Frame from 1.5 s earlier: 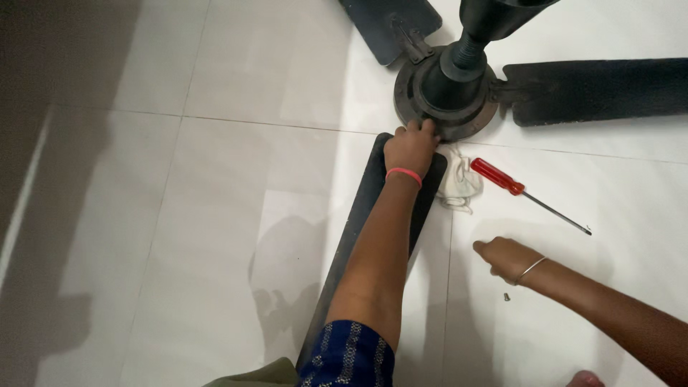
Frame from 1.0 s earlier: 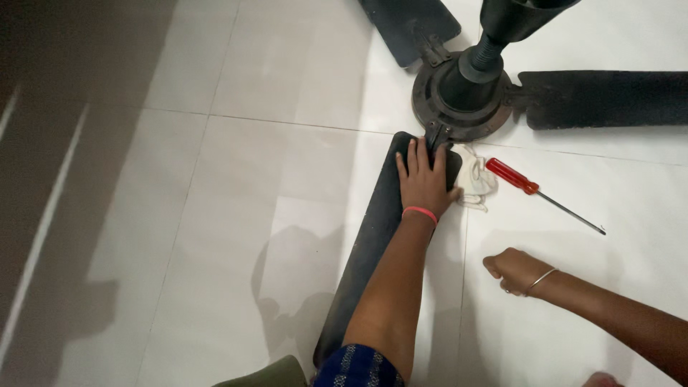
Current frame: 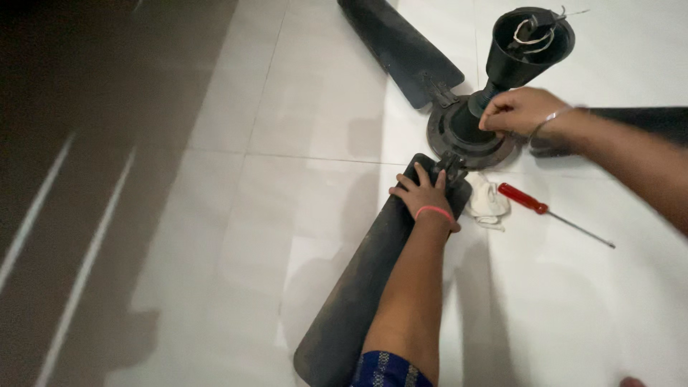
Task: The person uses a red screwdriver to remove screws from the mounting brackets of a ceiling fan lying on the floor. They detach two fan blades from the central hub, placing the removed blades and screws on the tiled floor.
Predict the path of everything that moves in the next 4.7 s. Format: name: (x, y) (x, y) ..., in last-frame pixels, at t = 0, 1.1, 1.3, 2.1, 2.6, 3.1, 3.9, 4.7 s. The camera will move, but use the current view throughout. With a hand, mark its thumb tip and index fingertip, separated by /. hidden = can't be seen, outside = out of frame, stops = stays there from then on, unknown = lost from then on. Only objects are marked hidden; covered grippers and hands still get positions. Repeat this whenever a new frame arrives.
black ceiling fan body: (473, 129) (494, 126) (495, 125) (494, 121) (493, 121) (496, 125) (475, 129) (493, 123)
black fan blade: (365, 274) (326, 246) (330, 219) (336, 216) (323, 223) (326, 228) (359, 239) (363, 241)
left hand: (457, 235)/(442, 170) (439, 227)/(446, 165) (419, 222)/(444, 162) (421, 218)/(445, 157) (422, 221)/(444, 158) (421, 222)/(444, 162) (454, 245)/(487, 178) (467, 256)/(504, 191)
right hand: (481, 127)/(484, 130) (462, 164)/(471, 159) (465, 162)/(468, 158) (464, 157)/(467, 151) (463, 155)/(461, 153) (487, 153)/(480, 149) (571, 146)/(565, 143) (542, 189)/(534, 194)

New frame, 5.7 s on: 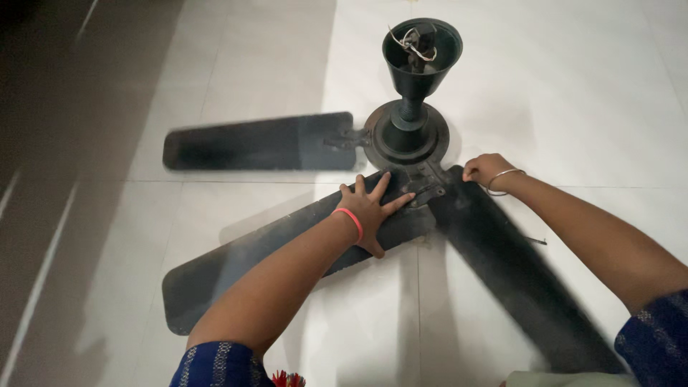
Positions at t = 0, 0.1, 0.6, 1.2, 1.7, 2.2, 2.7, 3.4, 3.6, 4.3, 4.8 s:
black ceiling fan body: (406, 131) (407, 127) (402, 100) stops
black fan blade: (285, 245) (291, 234) (309, 184) (331, 156) (331, 169) (325, 161) (321, 158) (321, 164) (317, 181) (360, 211) (419, 224)
left hand: (377, 261)/(412, 197) (382, 260)/(414, 195) (372, 264)/(396, 198) (384, 256)/(403, 191) (384, 260)/(401, 196) (383, 257)/(404, 193) (384, 257)/(403, 193) (388, 259)/(403, 191) (388, 263)/(403, 194) (417, 187)/(344, 91) (435, 122)/(321, 108)
right hand: (467, 179)/(464, 178) (463, 179)/(459, 179) (475, 124)/(477, 124) (470, 106)/(465, 101) (463, 119)/(462, 118) (461, 115)/(460, 111) (475, 112)/(473, 104) (454, 108)/(454, 109) (454, 105)/(458, 95) (417, 135)/(380, 156) (433, 178)/(416, 120)

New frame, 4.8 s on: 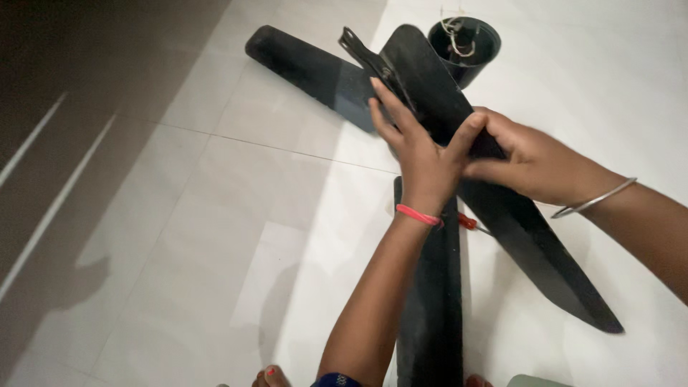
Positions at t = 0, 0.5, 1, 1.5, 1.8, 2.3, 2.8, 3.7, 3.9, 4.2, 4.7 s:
black ceiling fan body: (457, 77) (457, 77) (457, 77) (457, 77) (457, 77) (431, 122) (423, 119) stops
black fan blade: (497, 188) (590, 155) (573, 150) (517, 158) stops
red screwdriver: (474, 225) (474, 225) (474, 225) (474, 225) (470, 222) (513, 145) (431, 124) (433, 118) stops
left hand: (487, 111)/(370, 82) (462, 233)/(422, 182) (456, 258)/(419, 202) (461, 255)/(417, 202) (458, 261)/(415, 203) (429, 250)/(401, 192) (433, 248)/(402, 191) stops
right hand: (468, 170)/(461, 110) (553, 160)/(517, 140) (540, 175)/(516, 157) (473, 217)/(465, 194) (457, 223)/(459, 207) (510, 166)/(514, 146) (436, 125)/(435, 114) (441, 117)/(442, 106) (430, 119)/(431, 108) (430, 119)/(433, 108) (435, 116)/(438, 104)

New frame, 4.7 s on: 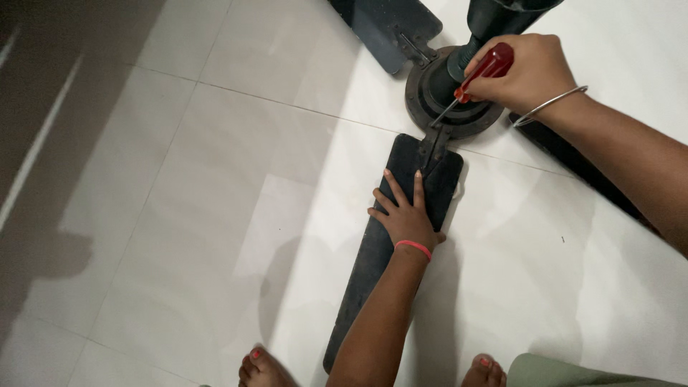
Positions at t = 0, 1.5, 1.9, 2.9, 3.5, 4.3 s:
right hand: (470, 91)/(475, 75) (479, 57)/(494, 53) (466, 79)/(491, 62) (452, 87)/(461, 44) (468, 63)/(487, 49) (461, 75)/(470, 59)

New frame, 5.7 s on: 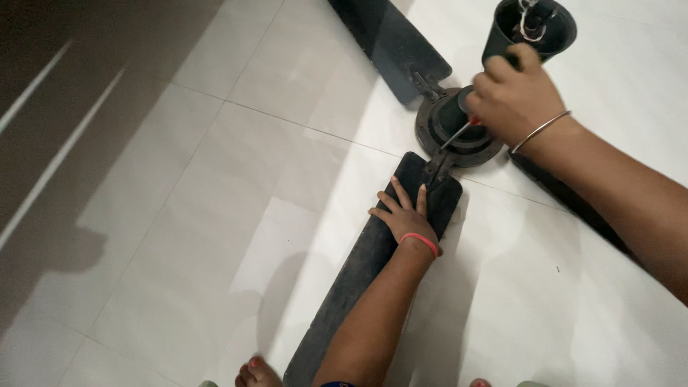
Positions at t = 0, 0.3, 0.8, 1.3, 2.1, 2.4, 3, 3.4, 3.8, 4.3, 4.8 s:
red screwdriver: (474, 120) (477, 121) (461, 137) (452, 158) (505, 119) (500, 123) (499, 125) (500, 122) (486, 126) (477, 141) (491, 129)
right hand: (483, 106)/(482, 101) (488, 106)/(483, 97) (470, 109)/(473, 107) (461, 127)/(466, 127) (522, 115)/(514, 98) (515, 118)/(512, 104) (519, 113)/(511, 100) (520, 111)/(511, 96) (505, 113)/(496, 96) (496, 109)/(493, 93) (500, 120)/(505, 106)

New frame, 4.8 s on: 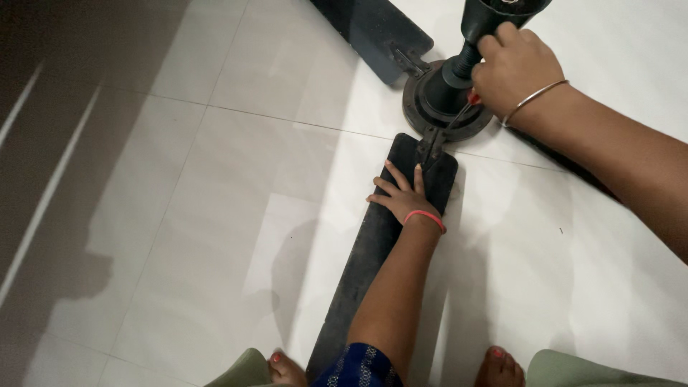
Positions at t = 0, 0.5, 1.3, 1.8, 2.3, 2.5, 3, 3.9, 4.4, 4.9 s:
red screwdriver: (473, 99) (451, 109) (461, 108) (465, 118) (464, 106) (470, 98) (469, 100) (462, 105) (472, 113) (551, 141)
right hand: (480, 89)/(484, 74) (456, 85)/(451, 79) (469, 85)/(478, 67) (471, 109)/(489, 98) (464, 93)/(463, 79) (476, 85)/(493, 72) (469, 87)/(489, 83) (466, 99)/(455, 75) (474, 113)/(489, 99) (577, 133)/(588, 120)

